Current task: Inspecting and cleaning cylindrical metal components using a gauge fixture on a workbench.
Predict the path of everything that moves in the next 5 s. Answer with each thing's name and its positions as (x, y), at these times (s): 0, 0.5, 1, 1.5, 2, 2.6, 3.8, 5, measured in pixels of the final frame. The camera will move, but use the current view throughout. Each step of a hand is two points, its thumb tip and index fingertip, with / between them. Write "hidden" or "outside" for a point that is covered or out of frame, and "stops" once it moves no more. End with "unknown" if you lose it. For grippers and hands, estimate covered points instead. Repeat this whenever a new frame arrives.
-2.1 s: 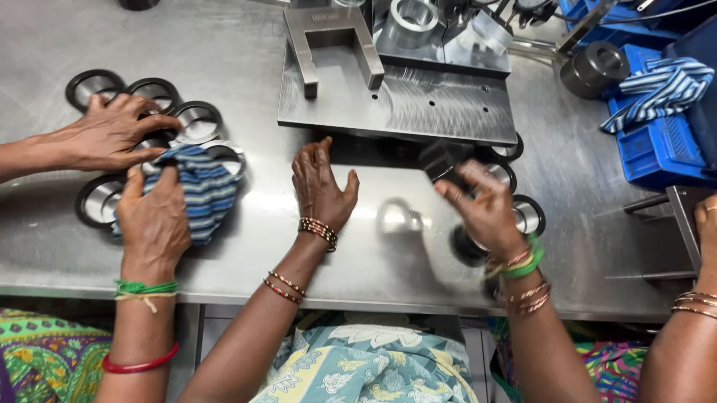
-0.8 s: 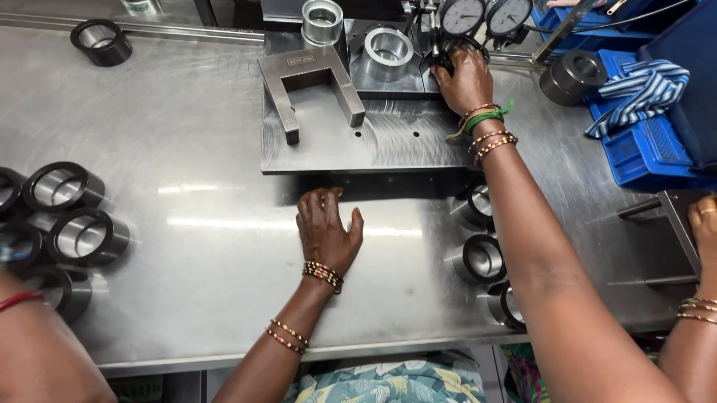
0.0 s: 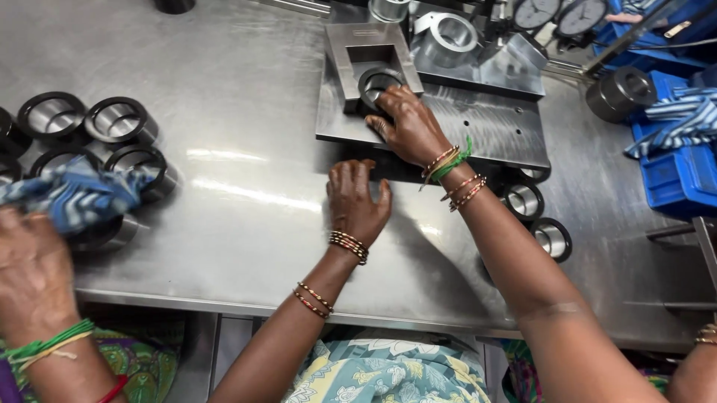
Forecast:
black steel-lined ring: (381, 90) (379, 73) (373, 70) (405, 52) (415, 120) (248, 145) (188, 125) (187, 119)
black steel-lined ring: (522, 258) (522, 258) (522, 258) (522, 258) (529, 261) (525, 251) (537, 73) (530, 48)
left hand: (383, 181)/(368, 161) (385, 180)/(373, 165) (393, 120)/(375, 91) (433, 89)/(407, 66) (439, 138)/(412, 133) (284, 155)/(258, 164) (212, 141)/(184, 140) (217, 144)/(191, 146)
right hand: (367, 123)/(376, 104) (365, 103)/(373, 83) (429, 188)/(435, 171) (501, 240)/(535, 231) (489, 249)/(515, 240) (483, 250)/(508, 236) (505, 88)/(527, 69) (499, 61)/(517, 44)

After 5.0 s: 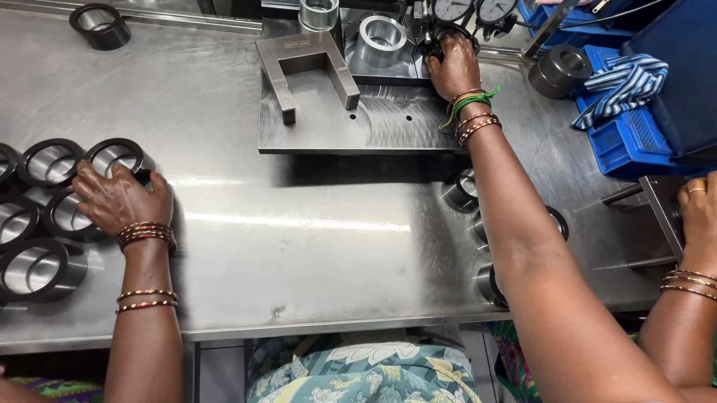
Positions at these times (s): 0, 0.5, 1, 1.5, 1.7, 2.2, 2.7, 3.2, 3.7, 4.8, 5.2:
black steel-lined ring: (450, 43) (378, 120) (312, 86) (306, 72) (310, 84) (256, 209) (141, 207) stops
black steel-lined ring: (464, 190) (464, 190) (464, 190) (464, 190) (464, 190) (464, 190) (464, 190) (476, 170) (391, 227) (445, 45) (450, 63)
left hand: (153, 177)/(123, 183) (144, 175)/(108, 172) (152, 176)/(117, 172) (154, 175)/(122, 173) (152, 171)/(115, 167) (122, 139)/(111, 167) (159, 152)/(120, 166) (133, 180)/(105, 181) (126, 180)/(107, 183) (193, 170)/(169, 178) (194, 172)/(178, 177)
right hand: (429, 58)/(443, 40) (370, 151)/(379, 126) (306, 120)/(311, 93) (297, 109)/(304, 86) (300, 118)/(309, 98) (270, 238)/(271, 226) (233, 243)/(221, 232) (452, 190)/(479, 177) (375, 254)/(381, 239) (426, 60)/(437, 51) (427, 79)/(444, 61)

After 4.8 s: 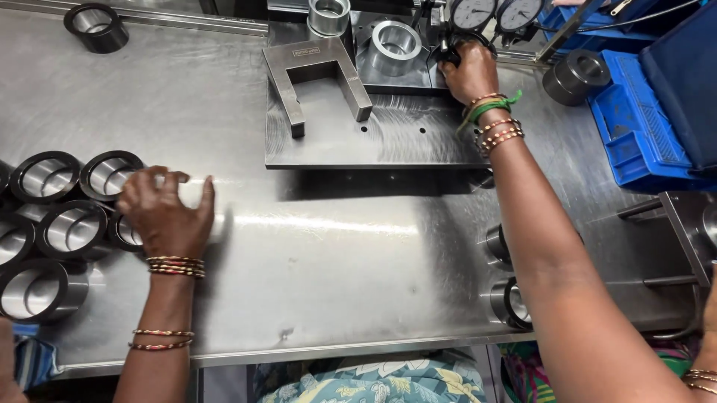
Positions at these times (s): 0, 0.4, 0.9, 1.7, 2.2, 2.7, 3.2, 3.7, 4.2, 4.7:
black steel-lined ring: (463, 49) (467, 67) (333, 118) (332, 88) (332, 88) (359, 99) (277, 176) (185, 158) (187, 170) (190, 169)
black steel-lined ring: (497, 159) (497, 159) (497, 159) (497, 159) (495, 163) (452, 182) (447, 188) (459, 194) (477, 66) (476, 46)
left hand: (204, 179)/(179, 188) (205, 182)/(188, 187) (201, 180)/(189, 190) (206, 182)/(196, 192) (319, 115)/(299, 106) (387, 127)/(368, 121) (309, 191)/(289, 198) (227, 169)/(205, 180) (227, 173)/(199, 183) (229, 174)/(204, 183)
right hand: (442, 64)/(453, 55) (442, 84)/(460, 66) (327, 153)/(334, 127) (346, 178)/(351, 135) (476, 175)/(499, 150) (441, 205)/(449, 187) (439, 206)/(445, 186) (458, 218)/(465, 195) (452, 88)/(469, 68) (453, 60)/(466, 42)

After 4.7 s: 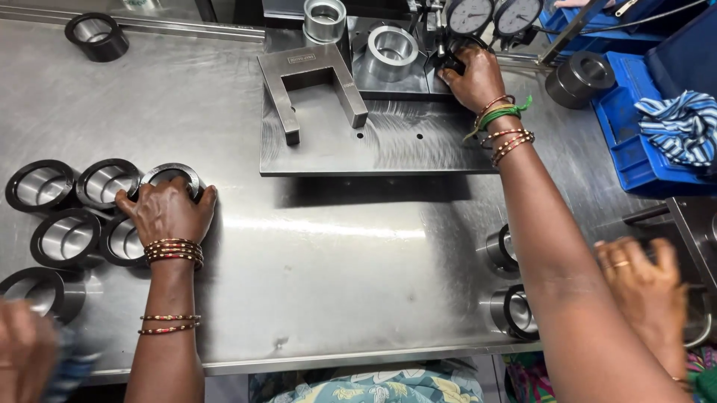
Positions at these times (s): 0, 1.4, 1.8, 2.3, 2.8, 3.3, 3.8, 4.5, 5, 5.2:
black steel-lined ring: (170, 186) (155, 195) stops
black steel-lined ring: (463, 56) (299, 95) (305, 103) (316, 90) (275, 218) (176, 236) (184, 237) (183, 240) (173, 242) (172, 241)
black steel-lined ring: (503, 249) (503, 249) (503, 249) (415, 243) (412, 240) (412, 241) (455, 81) (449, 60) (395, 136) (332, 147)
left hand: (211, 191)/(185, 200) (227, 166)/(207, 172) (226, 164)/(215, 174) (360, 115)/(329, 93) (320, 221)/(298, 232) (220, 233)/(199, 229) (226, 240)/(199, 243) (223, 242)/(196, 255) (219, 241)/(193, 243) (219, 238)/(196, 239)
right hand: (440, 71)/(453, 52) (298, 131)/(307, 111) (334, 232)/(338, 175) (395, 276)/(410, 248) (391, 264)/(406, 247) (403, 265)/(420, 252) (437, 102)/(459, 81) (428, 78)/(441, 62) (380, 162)/(396, 137) (323, 179)/(331, 151)

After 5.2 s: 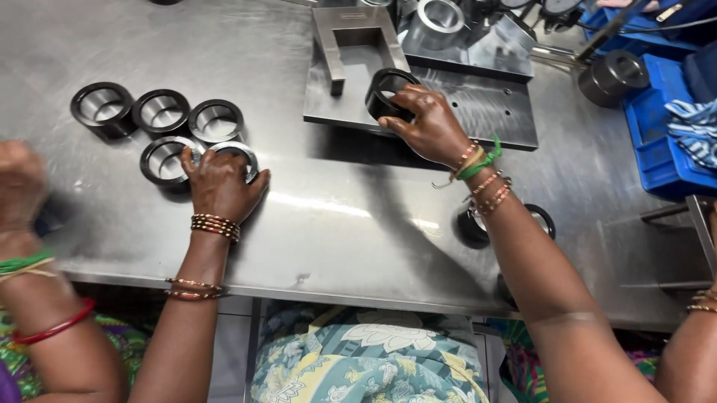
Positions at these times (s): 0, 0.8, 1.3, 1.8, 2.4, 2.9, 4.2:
black steel-lined ring: (391, 94) (363, 56) (377, 71) (383, 88) (311, 146) (272, 129) (269, 137)
black steel-lined ring: (475, 224) (475, 224) (495, 221) (496, 212) (471, 209) (510, 70) (424, 99)
left hand: (268, 174)/(246, 172) (270, 171)/(248, 175) (347, 115)/(318, 89) (413, 109)/(391, 111) (340, 173)/(320, 175) (301, 151)/(280, 147) (297, 156)/(279, 146)
right hand: (376, 125)/(386, 102) (352, 88)/(357, 60) (465, 231)/(496, 204) (460, 226)/(477, 216) (457, 222)/(473, 212) (484, 89)/(506, 74) (408, 126)/(417, 111)

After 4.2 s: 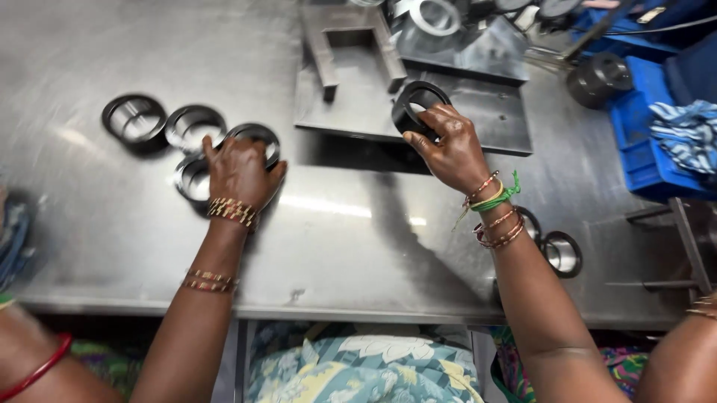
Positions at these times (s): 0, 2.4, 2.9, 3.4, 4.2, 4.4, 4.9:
black steel-lined ring: (253, 147) hidden hidden hidden (244, 160) stops
black steel-lined ring: (421, 109) (342, 84) (342, 84) (342, 84) (342, 84) (336, 65) (354, 175)
black steel-lined ring: (524, 226) (547, 236) (546, 239) (451, 222) (396, 246) (426, 248) (510, 94)
right hand: (403, 136)/(412, 119) (514, 250)/(521, 240) (513, 252)/(520, 242) (429, 257)/(427, 237) (376, 274)/(381, 264) (415, 271)/(415, 251) (485, 108)/(501, 98)

